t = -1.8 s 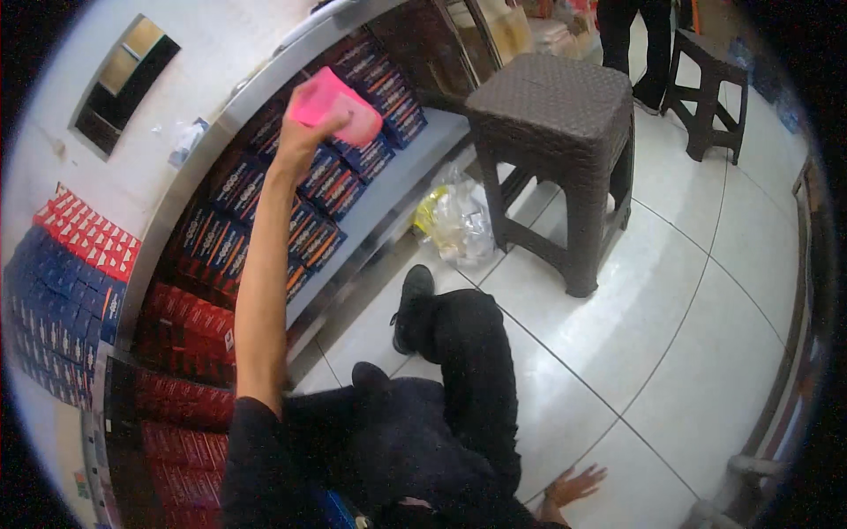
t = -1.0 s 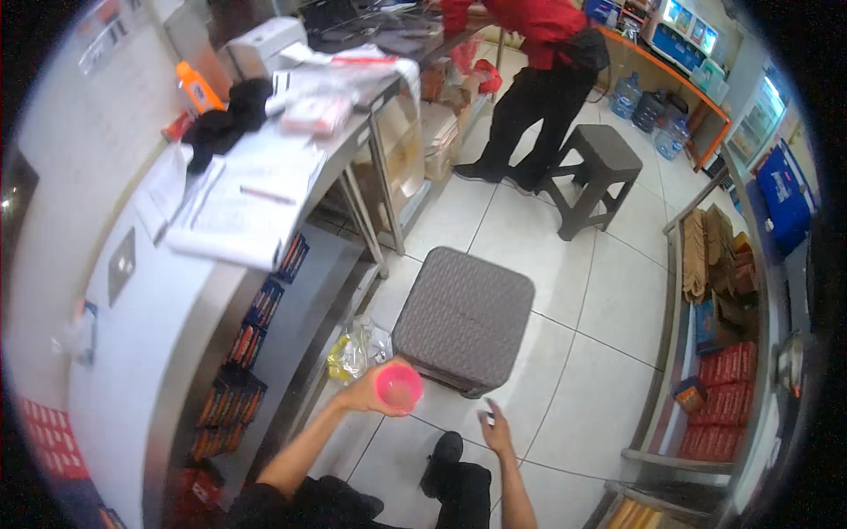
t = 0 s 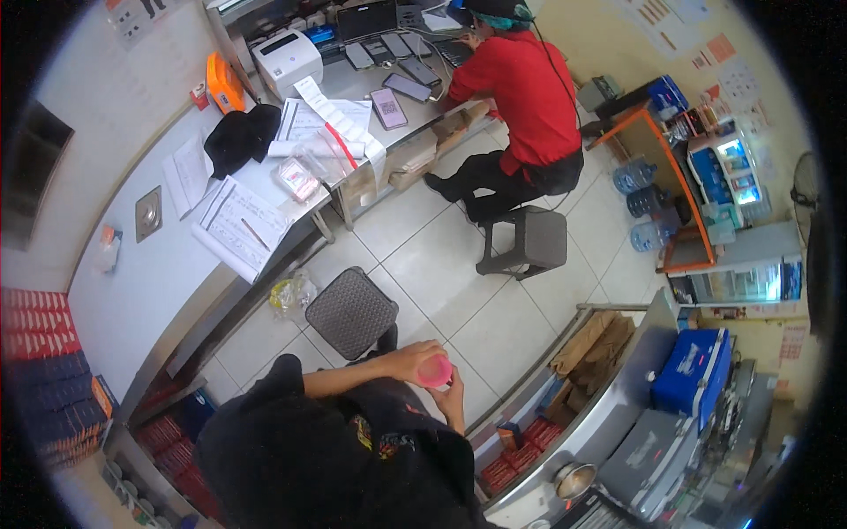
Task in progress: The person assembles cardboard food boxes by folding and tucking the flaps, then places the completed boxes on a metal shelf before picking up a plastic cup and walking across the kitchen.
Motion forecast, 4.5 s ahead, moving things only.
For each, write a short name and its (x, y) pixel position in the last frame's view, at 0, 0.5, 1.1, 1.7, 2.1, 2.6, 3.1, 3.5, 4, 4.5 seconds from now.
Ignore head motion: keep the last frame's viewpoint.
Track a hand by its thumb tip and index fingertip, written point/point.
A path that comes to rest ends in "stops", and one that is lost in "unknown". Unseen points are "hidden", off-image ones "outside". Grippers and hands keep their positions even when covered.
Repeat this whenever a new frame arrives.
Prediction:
pink plastic cup: (434, 372) (395, 259) (410, 304) (414, 197) (520, 245) (635, 207) (696, 239) (684, 244) (707, 304) (712, 366)
left hand: (429, 388)/(446, 359) (407, 267)/(391, 244) (424, 298)/(391, 303) (433, 213)/(416, 195) (526, 256)/(522, 239) (634, 217)/(637, 201) (694, 245)/(699, 240) (683, 251)/(684, 246) (706, 306)/(707, 306) (713, 373)/(714, 375)
right hand: (424, 384)/(440, 362) (477, 280)/(478, 278) (464, 223)/(463, 224) (553, 279)/(551, 286) (580, 335)/(576, 337) (668, 331)/(662, 335) (657, 318)/(648, 318) (692, 303)/(688, 305) (683, 337)/(680, 336) (686, 369)/(683, 367)

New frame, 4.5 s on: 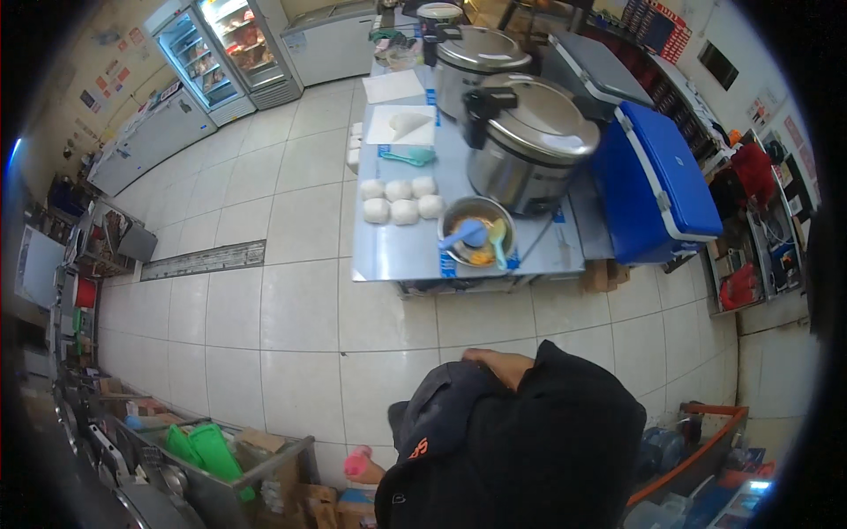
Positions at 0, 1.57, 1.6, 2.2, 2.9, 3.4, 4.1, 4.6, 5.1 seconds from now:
pink plastic cup: (357, 463) (129, 265) (125, 257) (112, 171) (104, 166) (85, 173) (72, 187) (60, 198) (57, 204)
left hand: (339, 454)/(316, 463) (133, 260)/(130, 263) (129, 251)/(127, 254) (109, 170)/(108, 168) (87, 224)/(86, 231) (87, 208)/(89, 211) (65, 219)/(66, 220) (66, 225)/(66, 225) (56, 224)/(57, 225)
right hand: (443, 373)/(447, 372) (143, 191)/(146, 192) (139, 196)/(141, 196) (114, 176)/(115, 171) (102, 172)/(103, 169) (84, 177)/(84, 175) (70, 190)/(72, 189) (59, 200)/(60, 199) (56, 206)/(57, 205)

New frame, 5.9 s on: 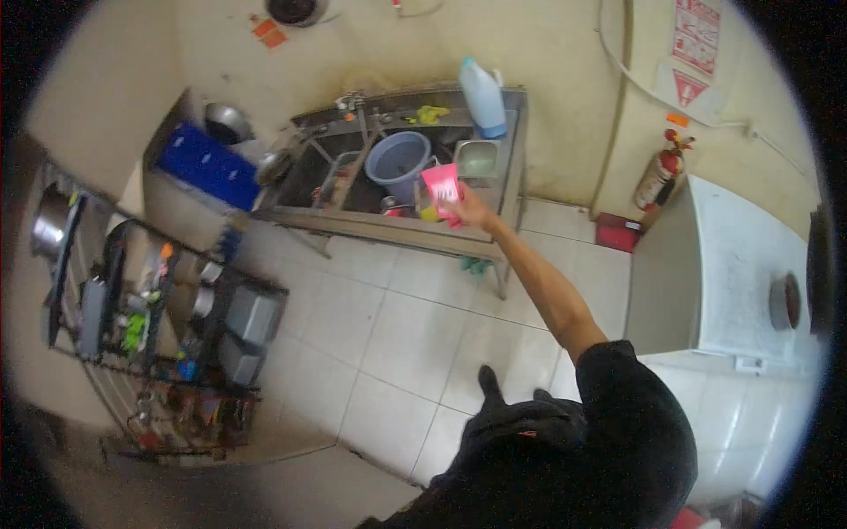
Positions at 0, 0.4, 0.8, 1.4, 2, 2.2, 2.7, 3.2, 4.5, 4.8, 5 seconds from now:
pink plastic cup: (442, 189) (565, 256) (600, 349) (479, 289) (386, 176) (389, 151) (419, 163) (444, 118) (757, 449) (746, 423) (750, 396)
left hand: (435, 439)/(436, 439) (463, 327)/(462, 302) (605, 368)/(604, 335) (487, 288)/(474, 268) (393, 178)/(380, 168) (392, 161)/(386, 144) (424, 166)/(426, 156) (452, 114)/(456, 119) (752, 456)/(759, 448) (744, 433)/(746, 432) (753, 420)/(751, 416)
right hand: (441, 199)/(447, 190) (555, 271)/(578, 242) (581, 376)/(601, 360) (559, 311)/(553, 308) (557, 270)/(559, 272) (550, 267)/(551, 270) (444, 328)/(444, 335) (474, 352)/(477, 354) (575, 480)/(566, 478) (657, 483)/(650, 483) (700, 506)/(698, 505)

